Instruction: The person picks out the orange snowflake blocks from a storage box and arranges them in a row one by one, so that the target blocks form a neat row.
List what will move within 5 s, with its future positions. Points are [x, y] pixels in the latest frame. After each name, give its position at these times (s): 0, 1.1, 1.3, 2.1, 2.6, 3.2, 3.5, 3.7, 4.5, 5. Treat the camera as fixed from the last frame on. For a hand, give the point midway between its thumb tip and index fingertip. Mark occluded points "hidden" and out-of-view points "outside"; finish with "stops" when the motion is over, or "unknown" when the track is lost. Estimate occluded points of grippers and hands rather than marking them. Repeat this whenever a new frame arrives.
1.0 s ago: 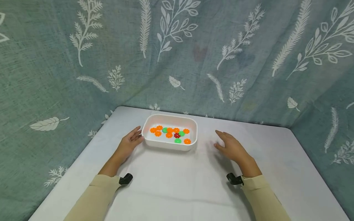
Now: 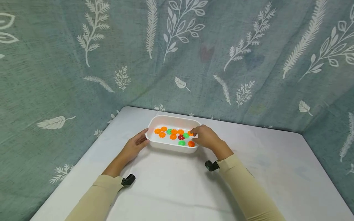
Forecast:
orange snowflake block: [191, 144] [190, 143] [190, 143] [190, 142] [191, 132] [197, 127] [203, 127] [206, 128] [208, 135] [209, 135]
right hand: [184, 138] [185, 144] [185, 143] [182, 140] [183, 133] [190, 125] [198, 125] [200, 126] [203, 132] [203, 132]

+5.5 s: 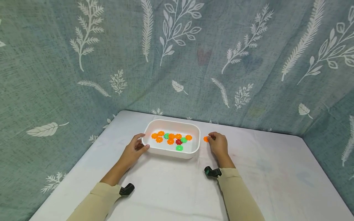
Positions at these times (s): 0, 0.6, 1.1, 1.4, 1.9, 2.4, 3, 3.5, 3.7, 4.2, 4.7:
orange snowflake block: [189, 138] [189, 138] hidden hidden hidden hidden hidden [182, 138] [181, 139] [181, 140] [184, 134]
right hand: [202, 135] [194, 127] [176, 129] [177, 133] [178, 135] [176, 137] [176, 137] [176, 138] [176, 139] [174, 138] [177, 131]

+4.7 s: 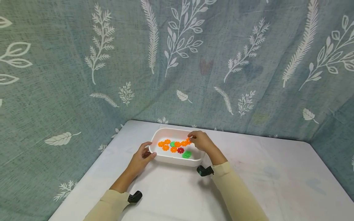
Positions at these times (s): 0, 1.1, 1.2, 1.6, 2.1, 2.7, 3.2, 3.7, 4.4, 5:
orange snowflake block: [189, 141] [208, 139] [210, 139] [216, 141] [219, 145] stops
right hand: [182, 138] [203, 136] [205, 137] [211, 139] [215, 142] [217, 144] [215, 145] [215, 147] [208, 138] [188, 131]

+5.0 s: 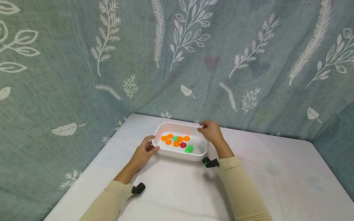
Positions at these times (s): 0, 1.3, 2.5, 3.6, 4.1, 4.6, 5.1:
orange snowflake block: [187, 138] [187, 138] [187, 139] [187, 136] [191, 133] [197, 131] [206, 130]
right hand: [192, 127] [179, 137] [180, 140] [181, 135] [184, 132] [190, 129] [199, 130]

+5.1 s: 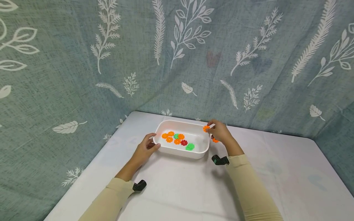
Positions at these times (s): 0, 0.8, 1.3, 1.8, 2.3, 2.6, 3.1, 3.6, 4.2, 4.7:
orange snowflake block: [206, 128] [222, 133] [229, 137] [233, 140] [235, 142] stops
right hand: [200, 128] [215, 132] [223, 136] [227, 138] [228, 140] [228, 141] [228, 141] [232, 139] [228, 134] [210, 128]

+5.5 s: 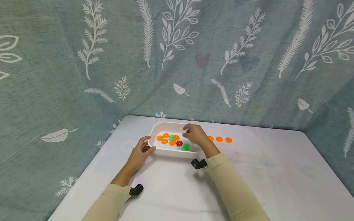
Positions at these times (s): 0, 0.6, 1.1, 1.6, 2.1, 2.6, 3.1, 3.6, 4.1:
orange snowflake block: [176, 138] [176, 138] [176, 138] [176, 139] [178, 139] [178, 137] [182, 134] [188, 129] [197, 128]
right hand: [176, 132] [170, 136] [170, 137] [172, 139] [173, 138] [173, 136] [176, 133] [181, 128] [191, 126]

